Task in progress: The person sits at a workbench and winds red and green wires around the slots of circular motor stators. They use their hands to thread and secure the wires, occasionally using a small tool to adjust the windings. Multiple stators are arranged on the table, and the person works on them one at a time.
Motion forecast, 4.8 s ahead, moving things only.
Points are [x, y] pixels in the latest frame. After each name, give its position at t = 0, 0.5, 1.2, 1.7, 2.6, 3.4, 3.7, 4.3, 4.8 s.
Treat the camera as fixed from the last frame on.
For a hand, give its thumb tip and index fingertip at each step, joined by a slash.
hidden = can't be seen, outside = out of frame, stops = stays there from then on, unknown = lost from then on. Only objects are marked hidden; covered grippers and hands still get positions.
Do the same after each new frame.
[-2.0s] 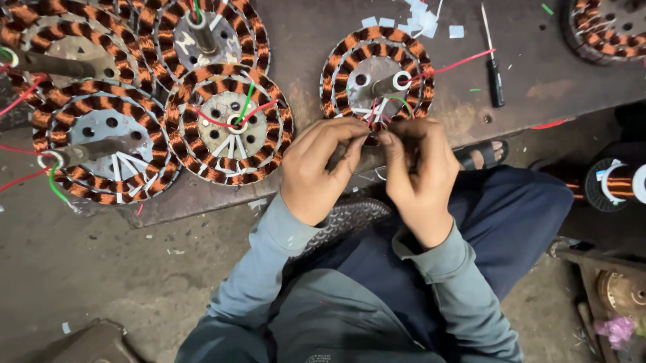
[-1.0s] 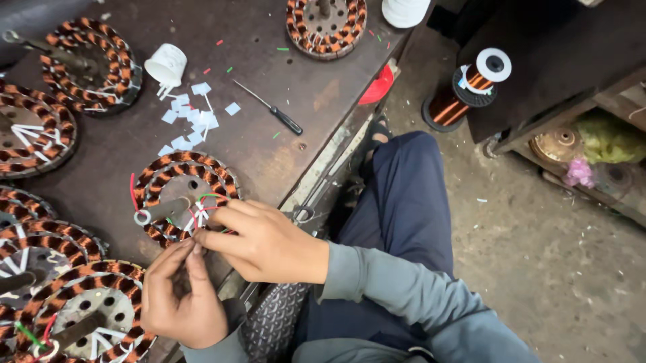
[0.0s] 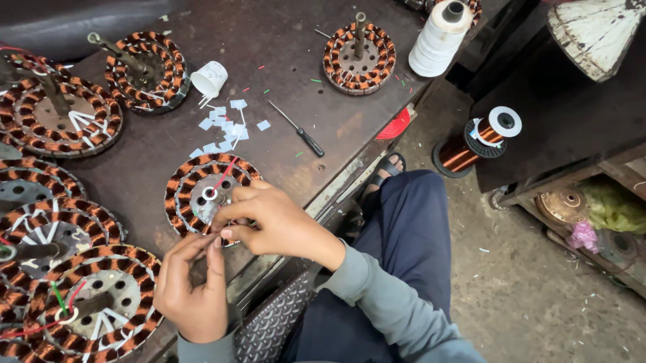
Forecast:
copper-wound stator with steel shaft: [213, 198] [210, 194] [212, 192] [218, 196] [230, 195] stops
left hand: [216, 240]/[204, 240] [208, 232]/[201, 227] [211, 236]/[213, 218] [225, 241]/[220, 228] [222, 245]/[226, 229] [224, 233]/[217, 227] [232, 231]/[225, 222] [238, 243]/[236, 230] [229, 228]/[230, 224]
right hand: [227, 240]/[218, 227] [226, 234]/[219, 224] [234, 224]/[230, 215] [237, 232]/[235, 220] [245, 229]/[244, 220] [246, 232]/[243, 225] [246, 229]/[247, 220] stops

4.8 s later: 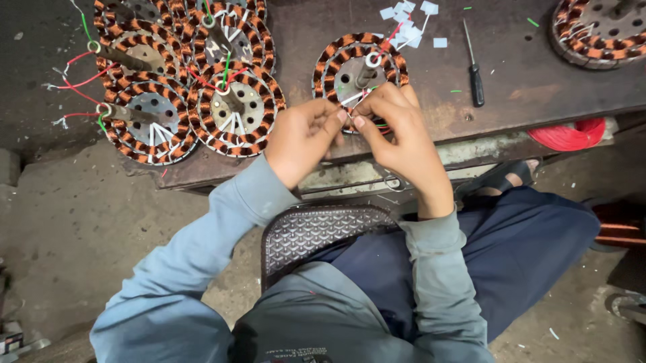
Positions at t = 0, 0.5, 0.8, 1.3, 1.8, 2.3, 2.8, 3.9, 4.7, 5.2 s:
left hand: [343, 114]/[345, 112] [330, 128]/[346, 110] [349, 121]/[339, 117] [331, 124]/[346, 105] [337, 123]/[338, 115] [329, 118]/[333, 107] [332, 126]/[342, 111] [317, 132]/[334, 112] [320, 138]/[345, 111] [361, 110]/[362, 102]

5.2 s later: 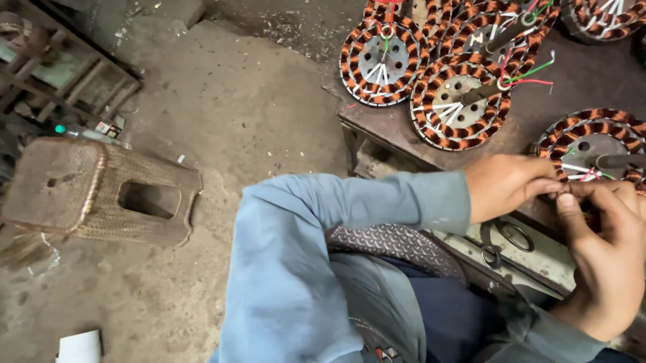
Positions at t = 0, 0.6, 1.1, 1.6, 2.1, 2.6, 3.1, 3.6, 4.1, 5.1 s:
copper-wound stator with steel shaft: [593, 161] [594, 169] [596, 171] [593, 167] [588, 161] [590, 162] [590, 158] [576, 154] [568, 161] [586, 165]
long red wire: outside outside outside outside outside outside outside outside outside [640, 159]
left hand: [550, 187]/[554, 181] [544, 196]/[566, 186] [549, 201]/[560, 191] [550, 198]/[558, 187] [536, 199]/[558, 179] [541, 198]/[548, 187] [539, 197]/[548, 186] [533, 190]/[532, 178] [530, 160]/[531, 154] [550, 176]/[561, 151]
right hand: [557, 200]/[566, 199] [557, 211]/[570, 208] [561, 213]/[571, 211] [556, 213]/[565, 211] [555, 210]/[560, 205] [548, 210]/[555, 201] [562, 202]/[591, 184] [617, 213]/[638, 207] [565, 190]/[584, 183] [619, 176]/outside

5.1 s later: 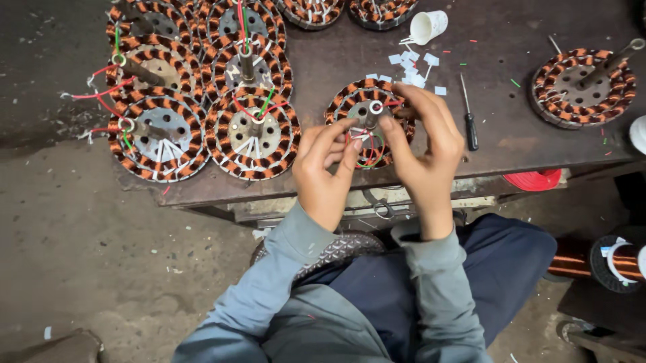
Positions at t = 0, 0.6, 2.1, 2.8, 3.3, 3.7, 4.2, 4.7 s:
copper-wound stator with steel shaft: [369, 123] [371, 125] [382, 120] [379, 116] [379, 114] [376, 117] [380, 115] [383, 119]
long red wire: [393, 104] hidden [454, 114] [464, 113] [465, 112] [459, 111] [449, 114] [479, 121]
left hand: [356, 141]/[351, 119] [359, 157]/[350, 135] [363, 132]/[371, 122] [366, 127]/[368, 93] [370, 128]/[371, 106] [370, 134]/[370, 111] [369, 126]/[369, 101] [377, 130]/[379, 105]
right hand: [390, 123]/[402, 97] [373, 113]/[382, 98] [472, 116]/[484, 117] [487, 113]/[501, 116] [486, 114]/[499, 115] [477, 109]/[488, 111] [471, 119]/[484, 113] [506, 130]/[521, 125]

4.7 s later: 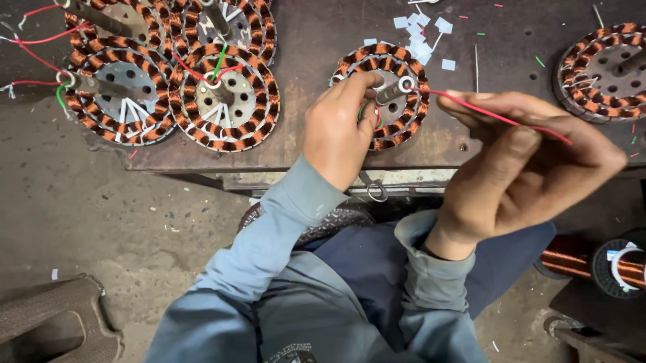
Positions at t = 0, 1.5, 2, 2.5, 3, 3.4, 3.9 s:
copper-wound stator with steel shaft: [381, 96] [384, 93] [377, 93] [376, 90] [400, 107] stops
long red wire: [492, 114] [486, 136] [412, 109] [418, 86] [451, 91] [446, 93] [433, 121]
left hand: [373, 108]/[377, 78] [386, 122]/[361, 99] [370, 119]/[359, 94] [370, 109]/[364, 92] [370, 125]/[387, 95] [385, 129]/[376, 93] [371, 120]/[377, 92]
right hand: [524, 133]/[548, 126] [597, 173]/[572, 150] [396, 102]/[407, 103] [425, 88]/[404, 94] [438, 98]/[447, 105] [421, 91]/[444, 90] [408, 102]/[421, 90]

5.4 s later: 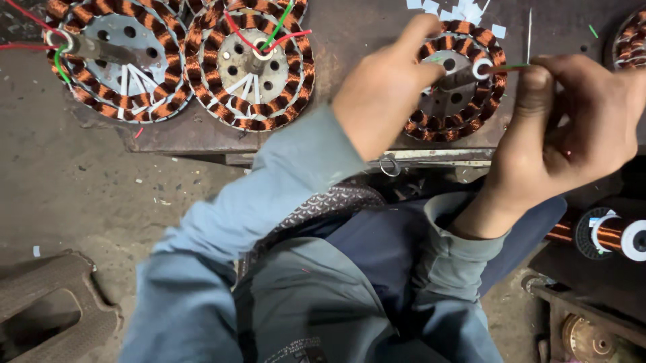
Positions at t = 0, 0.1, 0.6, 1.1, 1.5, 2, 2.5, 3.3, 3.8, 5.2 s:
copper-wound stator with steel shaft: [449, 81] [444, 81] [437, 86] [445, 86] [449, 85] [449, 88] [447, 86] [449, 76] [473, 107] [456, 89]
long red wire: [540, 76] [536, 75] [512, 41] stops
left hand: [412, 83]/[428, 73] [419, 84]/[419, 76] [418, 71]/[418, 61] [414, 87]/[425, 75] [417, 89]/[425, 67] [430, 95]/[427, 75] [412, 109]/[418, 91] [414, 94]/[422, 82] [464, 81]/[462, 76] [429, 104]/[431, 94]
right hand: [531, 69]/[545, 70] [514, 71]/[531, 67] [456, 56]/[471, 33] [459, 59]/[477, 38] [466, 58]/[479, 41] [470, 54]/[476, 43] [467, 56]/[474, 44] [473, 65]/[489, 38] [454, 67]/[463, 42] [472, 67]/[489, 42]

